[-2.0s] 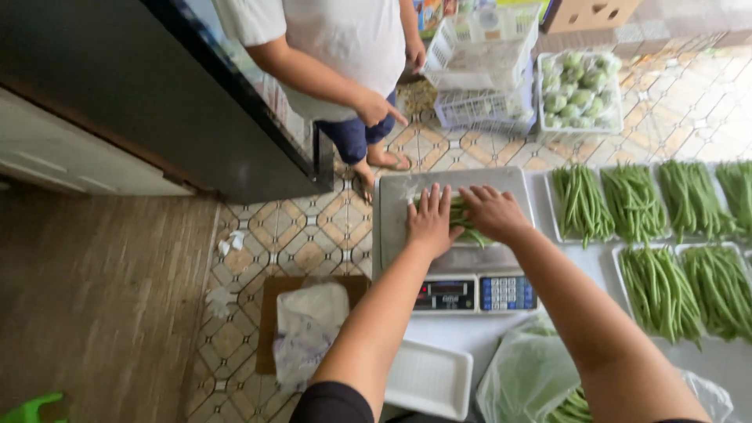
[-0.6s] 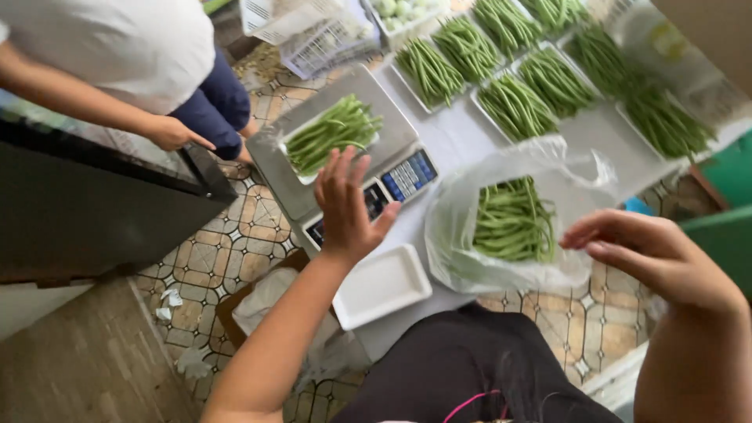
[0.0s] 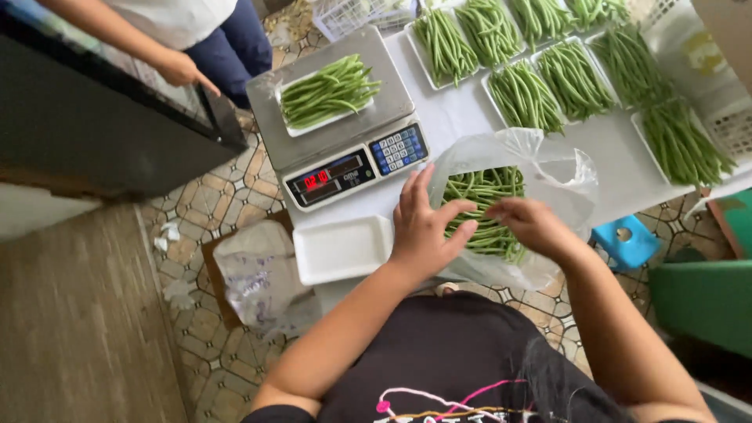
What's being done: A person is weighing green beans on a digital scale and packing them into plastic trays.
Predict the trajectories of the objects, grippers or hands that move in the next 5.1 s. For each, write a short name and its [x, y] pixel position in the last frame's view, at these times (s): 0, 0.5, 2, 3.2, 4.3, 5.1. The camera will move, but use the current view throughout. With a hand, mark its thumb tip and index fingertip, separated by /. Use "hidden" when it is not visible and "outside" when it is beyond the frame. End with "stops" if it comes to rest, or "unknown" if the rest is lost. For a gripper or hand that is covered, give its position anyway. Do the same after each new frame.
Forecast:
bunch of green beans: hidden hidden [474, 215] [455, 218] [501, 211] [408, 260]
left hand: [473, 225]/[470, 211] [421, 237]/[425, 204] [484, 227]/[463, 199] [445, 218]/[450, 207] [479, 257]/[487, 244] [382, 231]/[404, 227]
right hand: [503, 220]/[487, 212] [465, 224]/[467, 215] [491, 241]/[467, 223] [478, 223]/[473, 212] [506, 219]/[508, 208] [479, 226]/[478, 226]

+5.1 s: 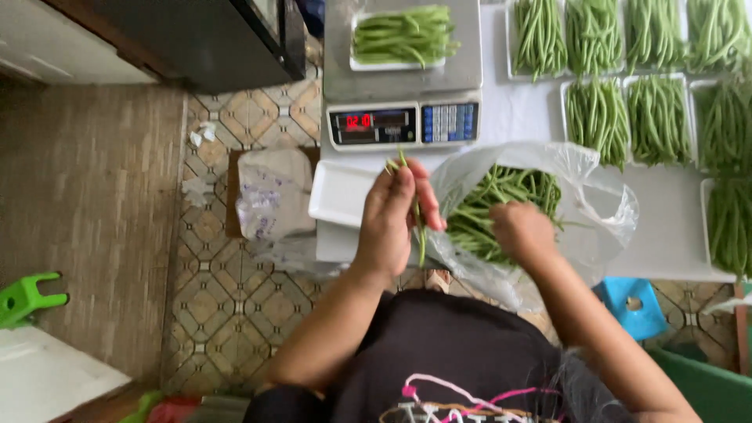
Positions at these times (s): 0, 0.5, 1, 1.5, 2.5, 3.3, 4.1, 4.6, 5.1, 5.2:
bunch of green beans: [416, 209] [454, 251] [473, 227] [429, 212] [438, 238] [463, 230] [419, 229] [461, 239] [457, 230] [441, 218]
left hand: [403, 170]/[426, 177] [462, 210]/[476, 222] [457, 182]/[478, 181] [398, 168]/[414, 166] [430, 187]/[440, 190] [462, 195]/[471, 188] [403, 182]/[415, 183] [458, 191]/[472, 193] [447, 182]/[461, 175] [421, 173]/[436, 168]
right hand: [496, 224]/[495, 223] [566, 268]/[574, 273] [530, 297]/[529, 292] [523, 223]/[518, 209] [510, 218]/[510, 211] [467, 219]/[470, 213] [490, 232]/[490, 226] [541, 262]/[539, 271] [492, 247]/[482, 246] [506, 218]/[499, 203]

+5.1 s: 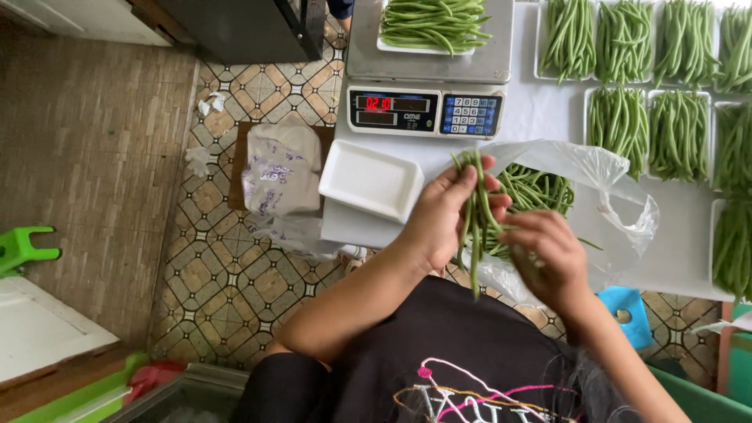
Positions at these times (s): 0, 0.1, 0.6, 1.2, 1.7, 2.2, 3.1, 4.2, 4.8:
bunch of green beans: [475, 217] [459, 204] [430, 212] [487, 217] [490, 201] [478, 196] [495, 210] [161, 146] [277, 42]
left hand: [470, 168]/[485, 163] [446, 156]/[461, 153] [429, 161]/[444, 160] [491, 187]/[504, 187] [491, 177]/[505, 179] [467, 166]/[482, 169] [507, 192]/[518, 205] [255, 139]/[277, 125] [321, 75]/[331, 78]
right hand: [509, 238]/[499, 235] [522, 213]/[517, 196] [479, 220]/[483, 218] [544, 205]/[546, 200] [512, 176]/[509, 163] [524, 243]/[528, 242] [499, 199]/[529, 187] [285, 174]/[283, 181] [350, 124]/[362, 120]

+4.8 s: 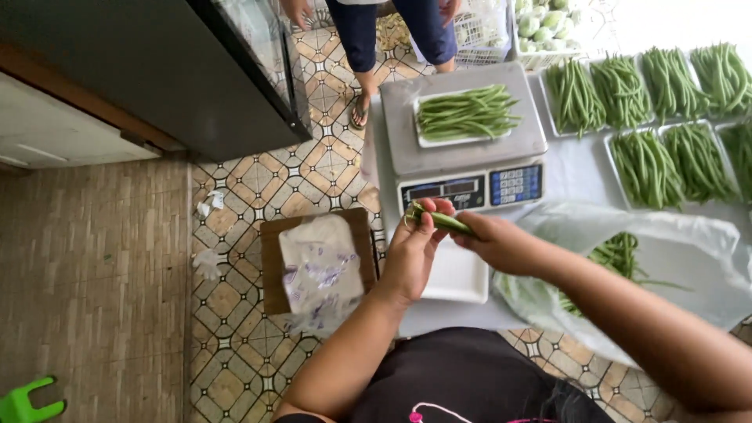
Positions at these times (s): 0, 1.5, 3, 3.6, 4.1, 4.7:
bunch of green beans: [444, 221] [459, 118] stops
left hand: [427, 211]/[434, 210] [471, 141]/[460, 103] [472, 136]/[459, 91] [477, 116]/[468, 61] [456, 206]/[431, 168] [435, 280]/[419, 245]
right hand: [451, 243]/[453, 233] [465, 136]/[457, 92] [475, 133]/[466, 91] [481, 108]/[473, 70] [519, 150]/[534, 99] outside

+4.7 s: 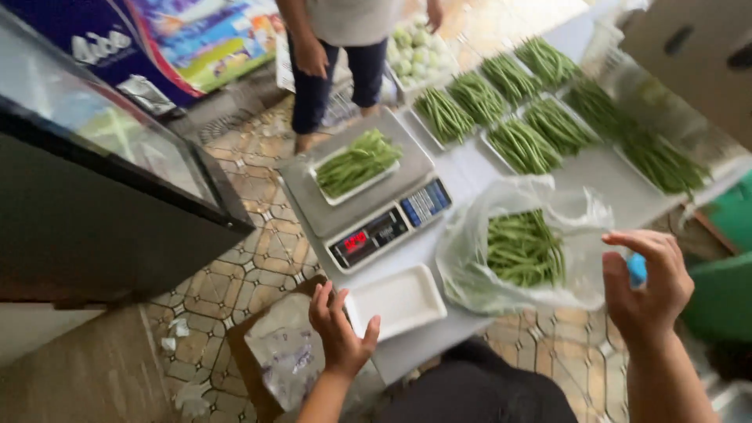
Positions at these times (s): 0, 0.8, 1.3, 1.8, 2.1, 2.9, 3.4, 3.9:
left hand: [375, 317]/[346, 293] [509, 258]/[492, 243] [485, 308]/[476, 270] [486, 308]/[475, 267] [487, 306]/[476, 267] [480, 287]/[465, 245] [476, 293]/[452, 274] outside
right hand: [616, 247]/[613, 240] [549, 258]/[532, 250] [518, 279]/[510, 281] [506, 304]/[485, 283] [501, 294]/[487, 282] [499, 239]/[476, 219] [527, 284]/[491, 278] [347, 128]/[343, 132]

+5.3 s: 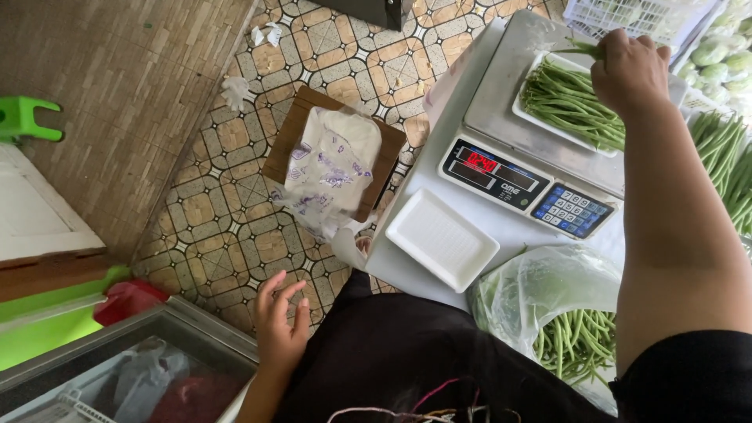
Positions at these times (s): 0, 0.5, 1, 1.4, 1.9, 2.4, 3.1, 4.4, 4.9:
a few green beans: [586, 49] [643, 25] [699, 68] [580, 368] hidden hidden hidden hidden hidden
left hand: [306, 302]/[304, 285] [308, 301]/[306, 286] [308, 290]/[311, 274] [340, 259]/[347, 246] [358, 254]/[366, 243] [316, 272]/[319, 258] [327, 274]/[329, 261] stops
right hand: [605, 60]/[601, 61] [686, 30]/[656, 31] [715, 42]/[715, 70] [584, 380]/[580, 346] [548, 387]/[547, 339] [639, 103]/[642, 93] [576, 112]/[580, 105] [631, 62]/[623, 76] [596, 75]/[597, 70]

